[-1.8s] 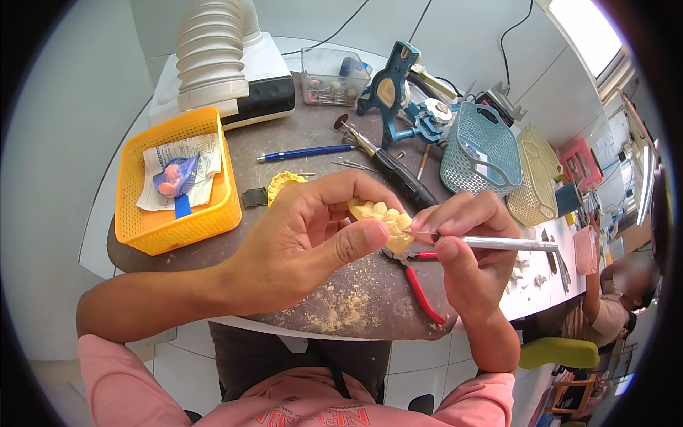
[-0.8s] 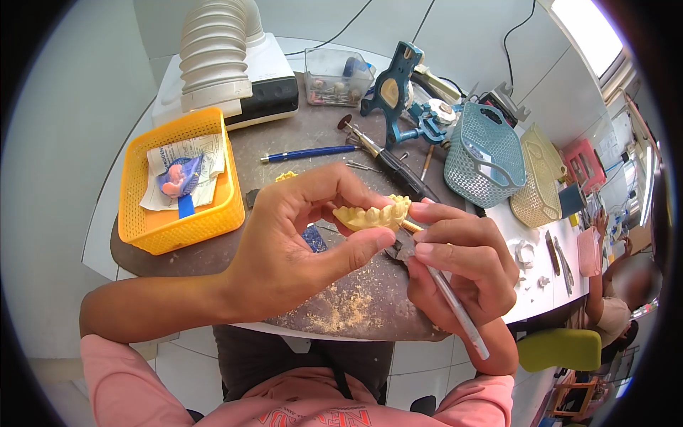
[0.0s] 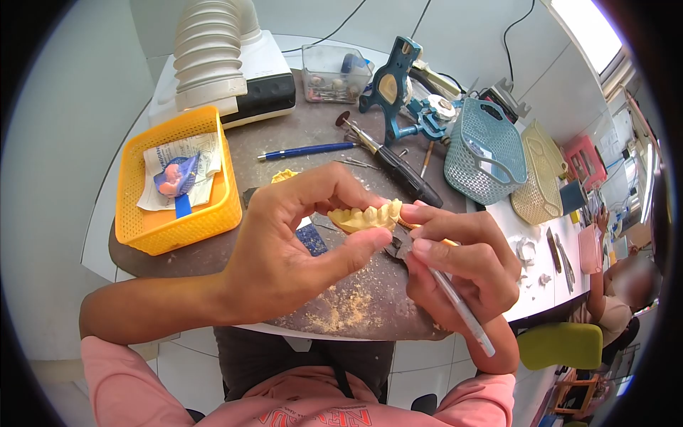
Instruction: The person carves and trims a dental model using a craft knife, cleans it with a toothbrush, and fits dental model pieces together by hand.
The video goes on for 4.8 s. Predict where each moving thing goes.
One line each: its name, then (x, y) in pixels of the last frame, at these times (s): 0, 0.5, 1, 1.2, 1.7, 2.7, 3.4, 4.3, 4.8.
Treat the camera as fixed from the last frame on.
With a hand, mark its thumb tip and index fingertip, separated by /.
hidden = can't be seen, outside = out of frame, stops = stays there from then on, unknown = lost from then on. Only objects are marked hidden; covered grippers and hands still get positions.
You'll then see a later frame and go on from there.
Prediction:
yellow partial dental model: (368, 218) (374, 205) (368, 215) (369, 217) (369, 215) (368, 215) (369, 227) (369, 223) (377, 217)
silver craft knife: (447, 289) (462, 282) (468, 280) (468, 279) (469, 277) (464, 278) (465, 280) (464, 278) (475, 279)
left hand: (371, 249)/(371, 215) (386, 228)/(380, 204) (376, 250)/(381, 213) (376, 252)/(379, 215) (379, 249)/(378, 214) (377, 250)/(379, 214) (379, 263)/(380, 224) (378, 256)/(377, 219) (388, 241)/(391, 210)
right hand: (404, 250)/(417, 242) (412, 256)/(429, 242) (413, 264)/(437, 246) (415, 261)/(439, 243) (414, 262)/(436, 244) (412, 265)/(433, 249) (414, 262)/(437, 251) (414, 265)/(436, 248) (422, 265)/(449, 251)

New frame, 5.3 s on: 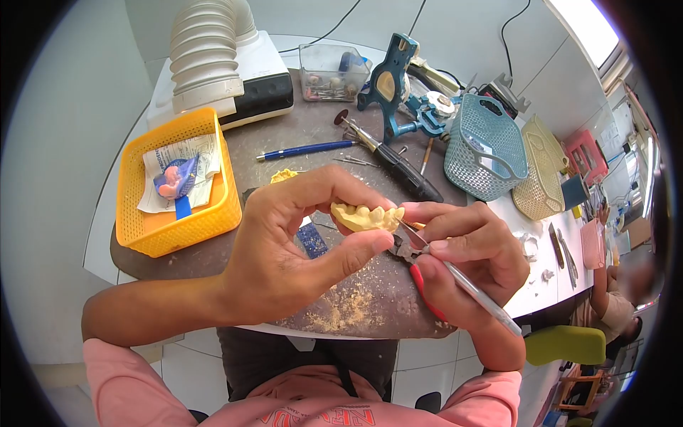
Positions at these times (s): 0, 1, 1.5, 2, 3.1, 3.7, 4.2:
silver craft knife: (462, 280) (464, 279) (464, 280) (475, 277) (446, 290) (444, 286) (447, 282)
left hand: (380, 253)/(381, 214) (381, 241)/(382, 207) (385, 231)/(387, 206) (382, 229)/(384, 202) (377, 248)/(377, 211) (380, 235)/(377, 208) (380, 234)/(377, 205)
right hand: (411, 261)/(434, 246) (413, 260)/(433, 246) (414, 257)/(436, 248) (424, 258)/(447, 244) (405, 250)/(423, 248) (407, 250)/(420, 244) (410, 248)/(422, 241)

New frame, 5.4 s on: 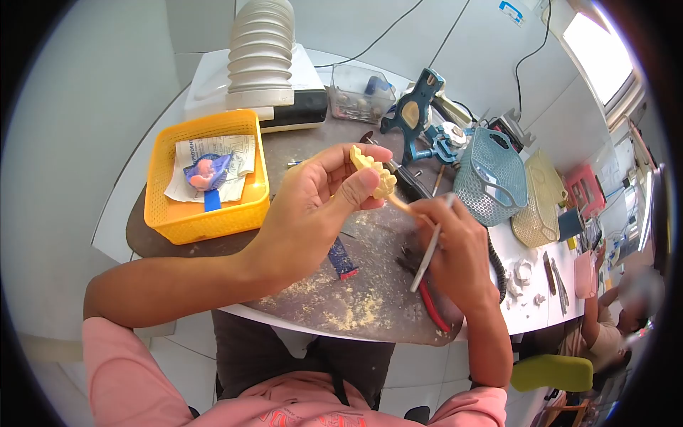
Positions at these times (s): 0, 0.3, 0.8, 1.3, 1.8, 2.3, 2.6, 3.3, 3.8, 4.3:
yellow partial dental model: (378, 174) (370, 168) (364, 165) (375, 174) (376, 184) (382, 184) (393, 197) (400, 207) stops
silver craft knife: (433, 241) (464, 256) (434, 262) (474, 250) (433, 241) (475, 265) (456, 278) (454, 286) (461, 275) (455, 279)
yellow-orange toothbrush: (410, 209) (436, 195) (399, 244) (450, 194) (410, 212) (430, 236) stops
left hand: (379, 170)/(386, 165) (371, 168)/(380, 164) (359, 156)/(372, 157) (374, 165)/(385, 147) (370, 167)/(380, 146) (385, 193)/(384, 152) (393, 213)/(383, 176) (400, 229)/(391, 186) (408, 226)/(403, 182) (404, 227)/(400, 183)
right hand: (425, 224)/(422, 211) (439, 211)/(440, 202) (414, 249)/(406, 238) (450, 210)/(450, 200) (423, 214)/(426, 203) (450, 228)/(445, 206) (423, 251)/(443, 232) (419, 256)/(439, 244) (424, 249)/(445, 230) (418, 254)/(445, 242)

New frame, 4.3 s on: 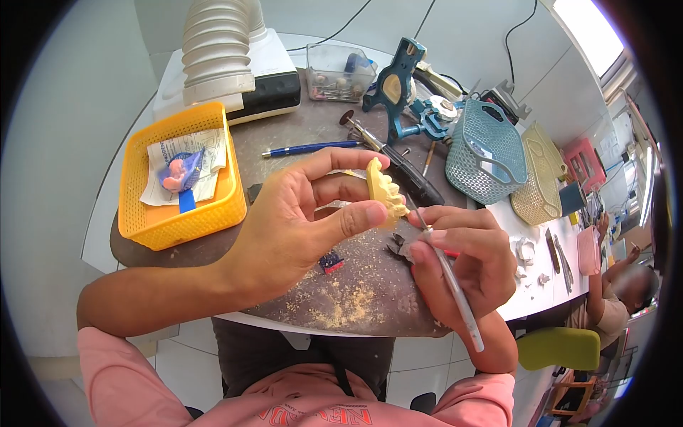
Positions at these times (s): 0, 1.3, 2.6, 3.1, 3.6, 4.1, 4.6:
yellow partial dental model: (385, 191) (378, 199) (375, 201) (372, 203) (370, 194) (350, 161) (349, 154)
silver craft knife: (448, 273) (424, 285) (426, 285) (424, 288) (439, 291) (413, 227) (443, 240)
yellow-orange toothbrush: (420, 221) (420, 221) (420, 221) (420, 221) (420, 221) (382, 197) (400, 200)
left hand: (384, 216)/(380, 164) (380, 225)/(379, 185) (380, 231)/(370, 193) (377, 229)/(363, 196) (375, 217)/(360, 186) (359, 173)/(345, 118) (365, 178)/(360, 135)
right hand: (405, 245)/(434, 231) (394, 260)/(416, 256) (397, 252)/(419, 256) (390, 266)/(416, 260) (396, 258)/(425, 249) (403, 209)/(402, 198) (415, 209)/(408, 184)

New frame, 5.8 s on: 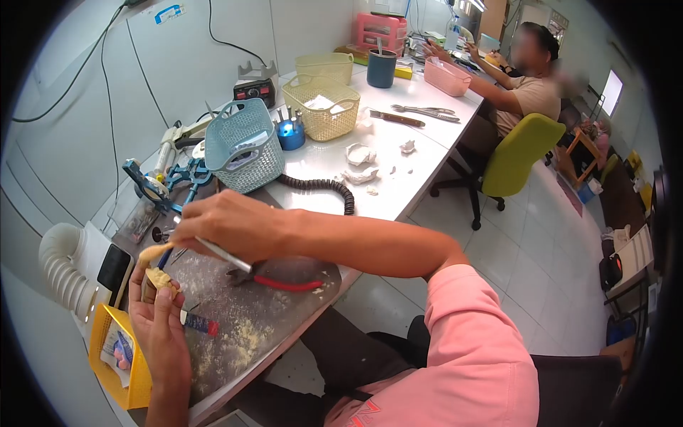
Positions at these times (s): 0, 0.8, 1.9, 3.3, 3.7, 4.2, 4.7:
yellow partial dental model: (161, 280) hidden (172, 310) (188, 298) (181, 294) (182, 306) (181, 307)
silver craft knife: (220, 253) (222, 266) (347, 289) (347, 270) (406, 261) (222, 332) (233, 322)
yellow-orange toothbrush: (173, 244) (192, 269) (241, 242) stops
left hand: (165, 286)/(147, 258) (135, 285)/(143, 281) (168, 311)/(175, 290) (183, 298)/(181, 274) (183, 300)/(165, 261) (183, 318)/(180, 287) (181, 318)/(179, 285)
right hand: (192, 245)/(182, 241) (198, 270)/(207, 251) (337, 287)/(342, 284) (345, 267)/(351, 274) (408, 256)/(408, 258) (209, 324)/(206, 306) (215, 316)/(213, 299)

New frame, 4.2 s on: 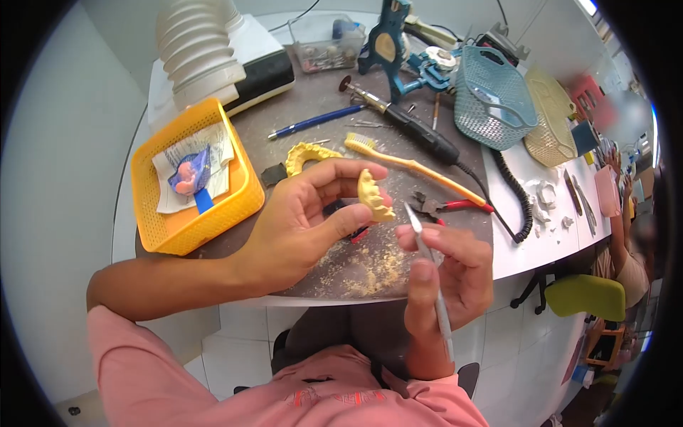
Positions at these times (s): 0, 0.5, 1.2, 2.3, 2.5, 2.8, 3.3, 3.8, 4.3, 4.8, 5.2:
yellow partial dental model: (372, 196) (373, 197) (369, 196) (385, 216) (386, 218) stops
left hand: (373, 215)/(379, 171) (372, 213)/(381, 168) (355, 185)/(378, 162) (382, 230)/(401, 200) (383, 241)/(401, 200) (384, 240)/(404, 204) (388, 247)/(402, 210) (388, 247)/(400, 203) stops
right hand: (413, 252)/(438, 236) (407, 240)/(433, 227) (407, 241)/(428, 230) (402, 247)/(421, 252) (402, 247)/(419, 252) (409, 250)/(428, 255) stops

